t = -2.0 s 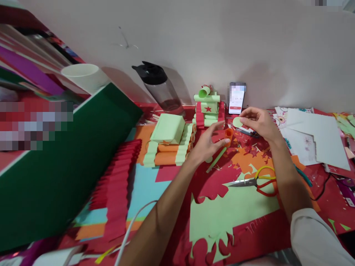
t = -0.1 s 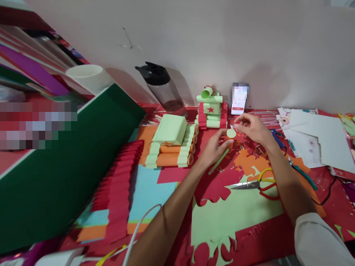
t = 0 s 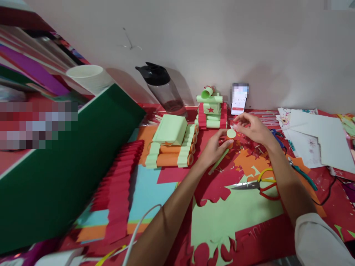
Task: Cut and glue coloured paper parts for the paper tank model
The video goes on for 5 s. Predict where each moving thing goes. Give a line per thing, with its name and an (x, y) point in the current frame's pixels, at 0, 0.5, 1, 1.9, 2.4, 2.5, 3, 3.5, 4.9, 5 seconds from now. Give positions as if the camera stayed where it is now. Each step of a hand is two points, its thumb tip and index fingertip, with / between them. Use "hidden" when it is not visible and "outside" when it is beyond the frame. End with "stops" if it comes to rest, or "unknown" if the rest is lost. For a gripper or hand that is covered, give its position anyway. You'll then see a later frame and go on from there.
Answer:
right hand: (233, 127)/(233, 124) (227, 139)/(225, 132) (228, 140)/(226, 133) (230, 139)/(225, 133) (233, 140)/(228, 134) (235, 141)/(230, 136) (233, 142)/(225, 136) (238, 142)/(231, 139) (243, 139)/(236, 137) (244, 141)/(239, 140)

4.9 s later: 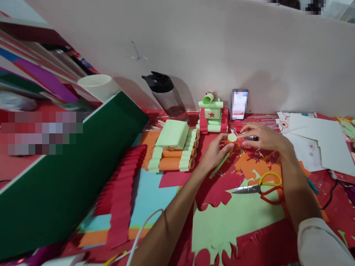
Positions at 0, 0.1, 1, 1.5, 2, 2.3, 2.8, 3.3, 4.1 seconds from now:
orange paper tube: (231, 146) (231, 146) (231, 145) (226, 139) (230, 138) (236, 135) (227, 143) (221, 146) (224, 150)
left hand: (233, 143)/(232, 139) (233, 143)/(232, 138) (234, 145)/(231, 137) (228, 136)/(223, 131) (223, 133)/(217, 126) (221, 138)/(221, 134) (217, 165)/(214, 166) (211, 168)/(213, 167) (237, 167)/(238, 167)
right hand: (243, 143)/(237, 141) (244, 144)/(239, 143) (241, 140)/(254, 145) (229, 141)/(227, 133) (228, 139)/(230, 133) (236, 139)/(234, 137) (230, 144)/(227, 140) (223, 148)/(221, 144) (241, 137)/(241, 137)

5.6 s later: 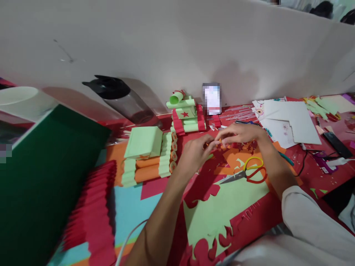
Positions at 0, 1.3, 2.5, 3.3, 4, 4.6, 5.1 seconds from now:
orange paper sheet with a jagged edge: (242, 157) (242, 157) hidden (240, 154) (238, 155) (237, 154) (241, 147)
light green paper sheet with cutouts: (221, 205) (221, 205) (223, 197) (225, 197) stops
left hand: (218, 141)/(215, 146) (192, 159)/(192, 162) (217, 178)/(222, 164) (216, 177)/(224, 163) (215, 174)/(223, 161) (215, 176)/(223, 165) (217, 173)/(228, 165)
right hand: (221, 143)/(216, 146) (236, 153)/(235, 153) unknown

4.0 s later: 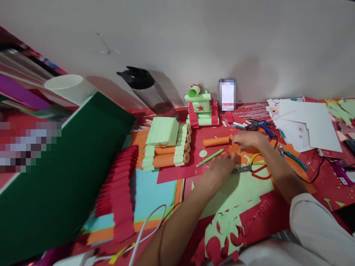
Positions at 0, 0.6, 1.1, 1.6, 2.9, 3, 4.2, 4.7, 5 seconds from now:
light green pen: (210, 157) (210, 157) (210, 157) (210, 157) (206, 159) (207, 157) (229, 169) (225, 164) (226, 169)
scissors with yellow and red handles: (248, 168) (248, 168) (248, 168) (248, 168) (248, 168) (248, 168) (267, 160) (270, 162) (272, 162)
orange paper sheet with a jagged edge: (248, 154) (248, 153) (253, 146) (260, 133) (227, 185) (227, 184) (230, 182) stops
light green paper sheet with cutouts: (234, 194) (233, 194) (234, 192) hidden (229, 216) stops
right hand: (240, 152)/(236, 148) (240, 152)/(236, 147) (246, 142)/(250, 138) (264, 123)/(264, 123) (219, 157)/(219, 153) (220, 156)/(219, 151) (265, 162)/(266, 163) (241, 149)/(237, 144) (226, 145)/(221, 137)

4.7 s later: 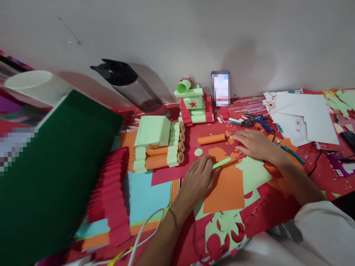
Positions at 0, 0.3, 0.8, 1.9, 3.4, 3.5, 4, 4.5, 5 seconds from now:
light green pen: (221, 163) (224, 168) (229, 167) (232, 160) (227, 147) (226, 150) stops
left hand: (217, 168)/(214, 165) (217, 172)/(218, 165) (214, 173)/(219, 167) (222, 171)/(224, 169) (214, 170)/(219, 159) (214, 171)/(219, 160) (202, 176)/(216, 163) (200, 178)/(215, 164) (201, 180)/(216, 165)
right hand: (237, 146)/(233, 141) (223, 142)/(216, 134) (219, 140)/(213, 135) (216, 172)/(210, 168) (220, 149)/(213, 149) (218, 149)/(213, 151) (217, 151)/(219, 152) stops

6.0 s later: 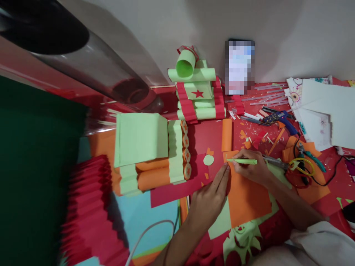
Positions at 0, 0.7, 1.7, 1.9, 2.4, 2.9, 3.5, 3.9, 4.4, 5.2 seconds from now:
light green pen: (242, 161) (243, 159) (242, 158) (243, 158) (241, 157) (245, 156) (244, 155) stops
left hand: (212, 190)/(228, 169) (212, 189)/(227, 169) (215, 187)/(228, 167) (215, 186)/(228, 167) (219, 184)/(228, 166) (220, 183)/(228, 166) (219, 184)/(227, 168) (220, 183)/(226, 168) (220, 183)/(227, 167) (221, 179)/(221, 174)

